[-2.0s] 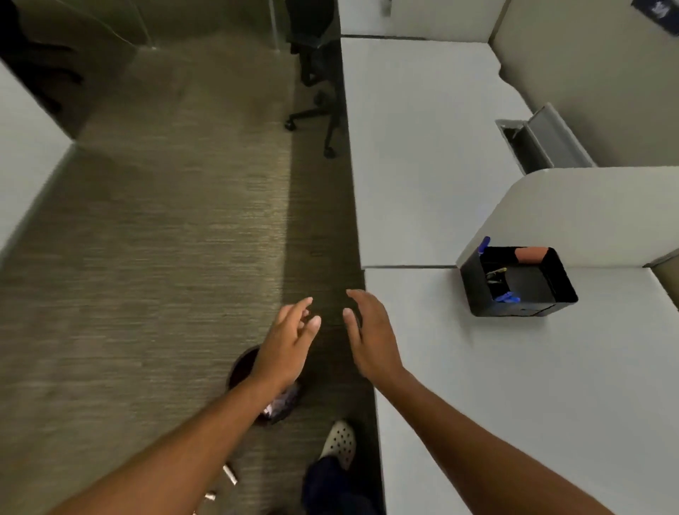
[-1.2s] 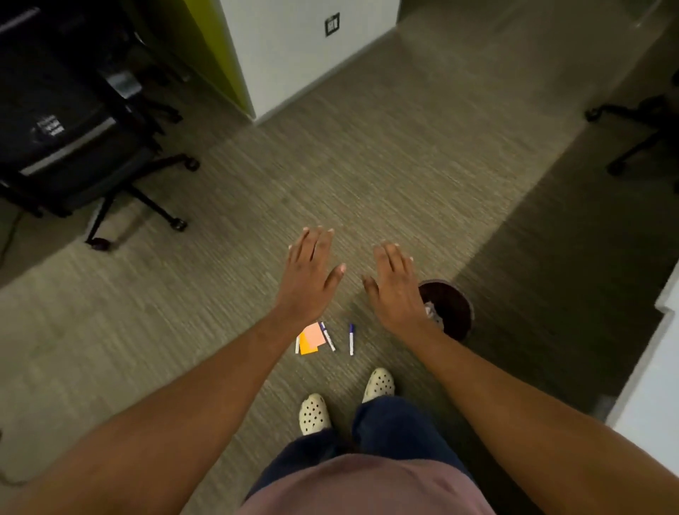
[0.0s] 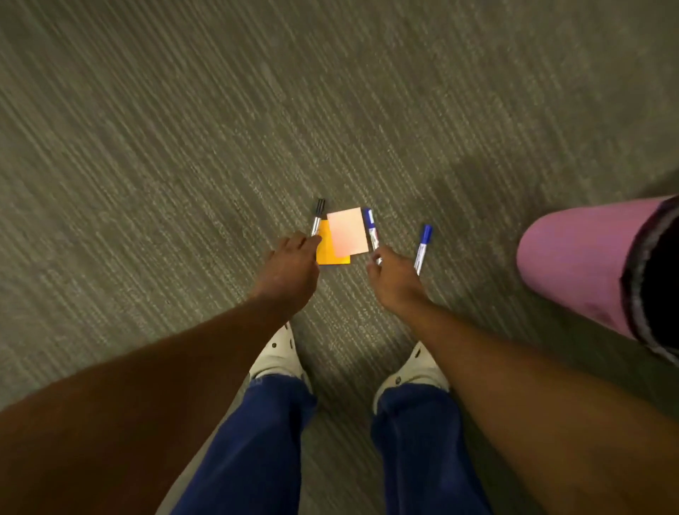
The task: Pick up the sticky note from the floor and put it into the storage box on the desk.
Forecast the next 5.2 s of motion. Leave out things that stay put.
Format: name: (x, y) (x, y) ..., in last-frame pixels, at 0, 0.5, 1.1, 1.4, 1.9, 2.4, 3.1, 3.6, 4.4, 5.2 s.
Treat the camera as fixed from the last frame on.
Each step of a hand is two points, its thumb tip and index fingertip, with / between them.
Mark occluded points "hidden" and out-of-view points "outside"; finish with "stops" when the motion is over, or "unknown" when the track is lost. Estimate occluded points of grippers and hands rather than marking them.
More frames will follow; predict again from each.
pink sticky note pad: (348, 231) (344, 231) (312, 245) (295, 251) (299, 247) hidden hidden hidden hidden hidden
orange sticky note pad: (329, 247) (329, 247) (329, 247) (332, 241) (359, 249) outside hidden hidden hidden hidden
left hand: (313, 263)/(318, 241) (320, 272)/(318, 260) (308, 254)/(304, 250) (292, 262)/(287, 257) (291, 264)/(288, 250) outside/(665, 344) unknown
right hand: (372, 264)/(374, 262) (355, 241)/(371, 236) (348, 253)/(349, 262) (331, 242)/(353, 239) (366, 259)/(378, 261) outside unknown

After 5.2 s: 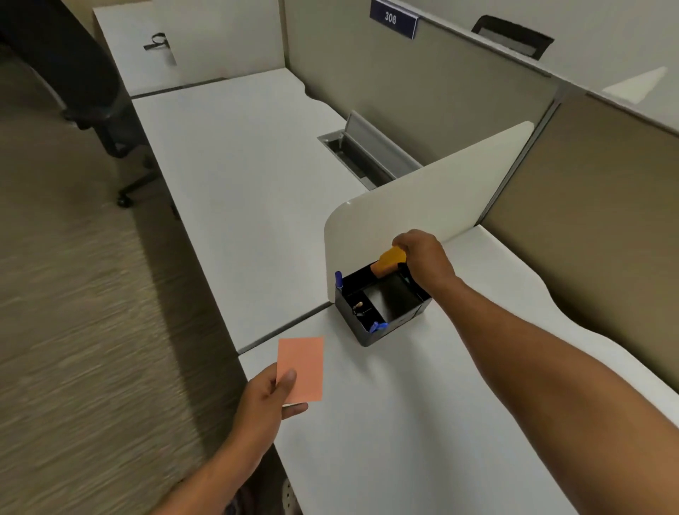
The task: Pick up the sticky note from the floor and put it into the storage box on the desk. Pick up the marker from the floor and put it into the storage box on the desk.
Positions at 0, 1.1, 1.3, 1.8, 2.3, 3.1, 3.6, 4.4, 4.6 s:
pink sticky note pad: (300, 368) (367, 332) (394, 268) (390, 261) (396, 287) (415, 367) hidden hidden hidden
left hand: (291, 369)/(298, 361) (349, 357)/(346, 344) (346, 357)/(340, 342) (323, 356)/(315, 340) (324, 350)/(314, 331) (245, 467)/(213, 414) outside unknown
right hand: (407, 259)/(398, 247) (381, 324)/(370, 315) (418, 261)/(403, 256) (411, 257)/(396, 255) (401, 261)/(394, 255) (243, 500)/(254, 410) outside unknown

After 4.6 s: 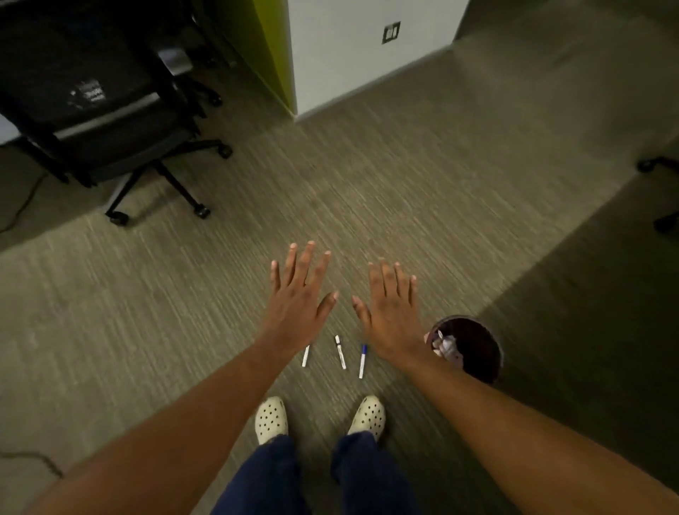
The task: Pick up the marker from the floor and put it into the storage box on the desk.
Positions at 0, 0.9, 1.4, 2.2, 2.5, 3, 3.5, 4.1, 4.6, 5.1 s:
black-capped marker: (306, 356) (306, 356) (309, 346) (321, 340) (322, 346) (343, 323) (448, 317) outside outside outside
marker with blue and white cap: (341, 353) (341, 353) (339, 351) (325, 350) (324, 356) (351, 336) (460, 343) outside outside outside
blue-capped marker: (363, 361) (363, 361) (363, 361) (362, 355) (357, 362) (363, 344) (468, 355) outside outside outside
left hand: (337, 292)/(324, 253) (311, 359)/(308, 350) (311, 347)/(312, 349) (331, 341)/(328, 346) (331, 346)/(327, 355) (357, 319)/(354, 331) (474, 329)/(477, 327) outside outside outside
right hand: (355, 296)/(374, 267) (333, 370)/(341, 356) (338, 365)/(342, 361) (351, 354)/(360, 352) (354, 361)/(367, 345) (356, 339)/(372, 317) (463, 354)/(497, 315) outside outside outside

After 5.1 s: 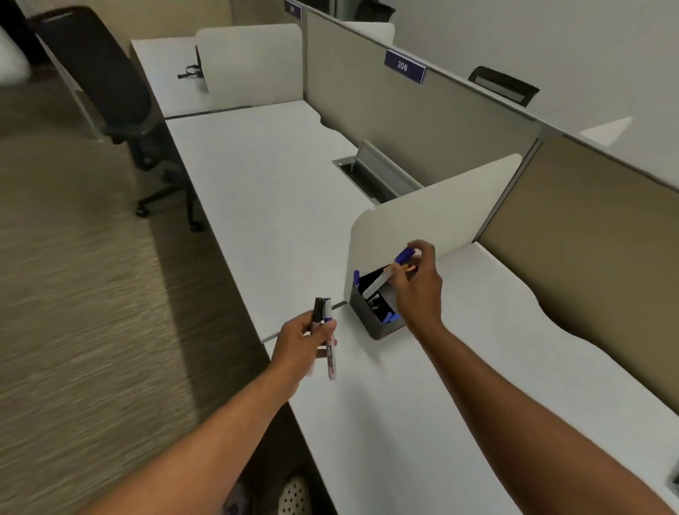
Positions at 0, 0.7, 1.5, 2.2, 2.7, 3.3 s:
black-capped marker: (317, 321) (306, 296) (334, 292) (324, 294) (351, 295) (372, 278)
marker with blue and white cap: (330, 340) (317, 298) (363, 274) (375, 257) (375, 257) hidden
blue-capped marker: (388, 273) (362, 265) (365, 259) (369, 253) (369, 253) hidden
left hand: (333, 321)/(333, 312) (319, 297)/(320, 288) (347, 296)/(344, 294) (336, 298)/(329, 303) (358, 308)/(346, 281) (338, 315)/(321, 290)
right hand: (397, 263)/(407, 247) (374, 272)/(364, 270) (374, 266)/(375, 256) (392, 262)/(387, 259) (362, 283)/(362, 270) (382, 269)/(377, 261)

